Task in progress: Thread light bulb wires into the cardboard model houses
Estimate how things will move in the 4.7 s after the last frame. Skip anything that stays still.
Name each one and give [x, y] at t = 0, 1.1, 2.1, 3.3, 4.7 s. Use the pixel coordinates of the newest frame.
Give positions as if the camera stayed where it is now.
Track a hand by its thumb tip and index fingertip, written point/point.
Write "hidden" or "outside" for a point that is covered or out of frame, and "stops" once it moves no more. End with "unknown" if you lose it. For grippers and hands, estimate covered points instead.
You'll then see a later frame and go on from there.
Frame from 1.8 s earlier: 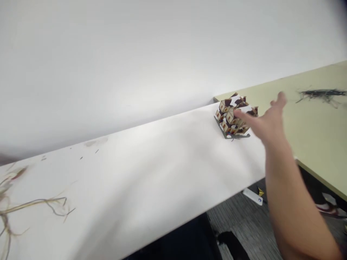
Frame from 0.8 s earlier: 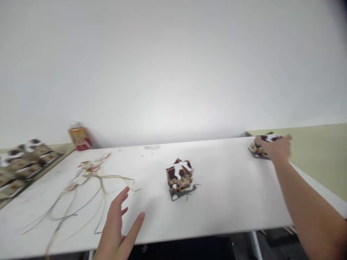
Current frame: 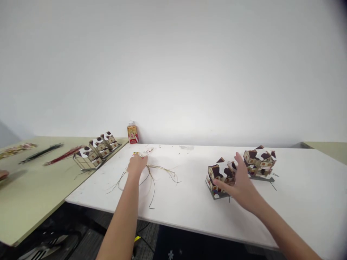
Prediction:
cardboard model house with snowy roof: [220, 179] [208, 160] [209, 160] stops
striped awning piece with light wire: hidden [142, 145] [144, 106] [234, 145] [227, 151]
left hand: [146, 158]/[138, 158] [139, 140]/[139, 140] [135, 107]/[135, 104] [151, 161]/[150, 162] [185, 159]/[182, 156]
right hand: [218, 178]/[239, 154] [202, 165]/[213, 150] [206, 162]/[214, 149] [240, 147]/[237, 145] [228, 150]/[227, 149]

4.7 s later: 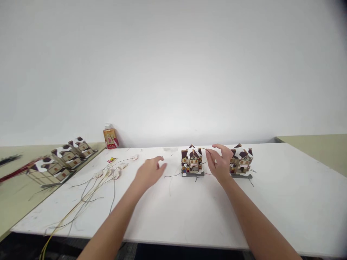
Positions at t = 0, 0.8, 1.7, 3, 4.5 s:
cardboard model house with snowy roof: [192, 162] [192, 162] [190, 159] [192, 161] [185, 158]
striped awning piece with light wire: [207, 153] [204, 157] hidden [209, 173] hidden
left hand: [164, 165]/[162, 162] [178, 163]/[181, 159] [179, 166]/[179, 153] [190, 171]/[176, 149] [188, 166]/[182, 155]
right hand: [208, 152]/[207, 150] [210, 155]/[207, 153] [184, 178]/[182, 167] [200, 160]/[207, 166] [196, 163]/[198, 166]

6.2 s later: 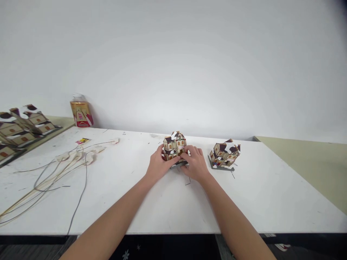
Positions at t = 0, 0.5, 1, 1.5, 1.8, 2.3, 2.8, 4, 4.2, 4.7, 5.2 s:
cardboard model house with snowy roof: [175, 148] [171, 146] [165, 144] [157, 140] [158, 138] [168, 143] [169, 144] [167, 145] stops
striped awning piece with light wire: hidden hidden [183, 151] [177, 139] [175, 135] [184, 147] [185, 146] [176, 150] [176, 149] [174, 147] [174, 147]
left hand: [179, 156]/[170, 146] [175, 153]/[165, 146] [168, 150]/[157, 146] [160, 142]/[149, 144] [159, 142]/[151, 143] [168, 150]/[162, 145] [171, 150]/[161, 144] [174, 152]/[161, 144] [174, 151]/[161, 145] [172, 148]/[160, 145] [172, 148]/[160, 146]
right hand: [185, 163]/[182, 158] [189, 160]/[186, 158] [190, 151]/[190, 155] [200, 145]/[204, 147] [203, 146]/[208, 152] [190, 146]/[187, 152] [190, 149]/[190, 147] [184, 159]/[175, 155] [184, 159]/[175, 154] [180, 160]/[174, 151] [179, 160]/[174, 152]

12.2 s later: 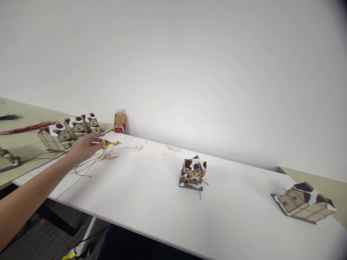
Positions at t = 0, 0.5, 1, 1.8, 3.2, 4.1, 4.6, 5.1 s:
cardboard model house with snowy roof: [193, 173] [193, 173] [193, 173] [193, 173] [193, 173] [192, 170] [183, 162] [177, 156]
striped awning piece with light wire: [108, 144] [130, 122] [192, 159] [182, 165] [183, 176] [188, 188] [182, 192] [179, 195]
left hand: [106, 143]/[105, 136] [127, 123]/[120, 112] [190, 161]/[188, 146] [182, 169]/[184, 161] [185, 179]/[183, 176] [186, 174]/[181, 155] [184, 168]/[178, 157] [179, 160]/[171, 153]

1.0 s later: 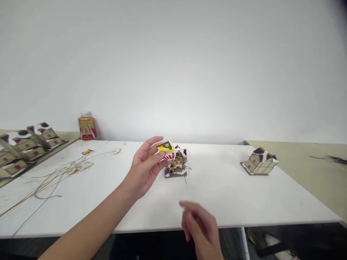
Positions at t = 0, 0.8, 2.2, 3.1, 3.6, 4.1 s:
cardboard model house with snowy roof: [177, 163] [177, 163] [177, 163] [175, 161] [166, 156] [159, 152]
striped awning piece with light wire: [166, 150] [162, 159] [165, 169] [173, 178] [168, 183] [165, 186]
left hand: [164, 152]/[162, 139] [163, 163]/[164, 154] [168, 171]/[166, 169] [169, 167]/[162, 150] [166, 161]/[159, 152] [161, 155]/[152, 150]

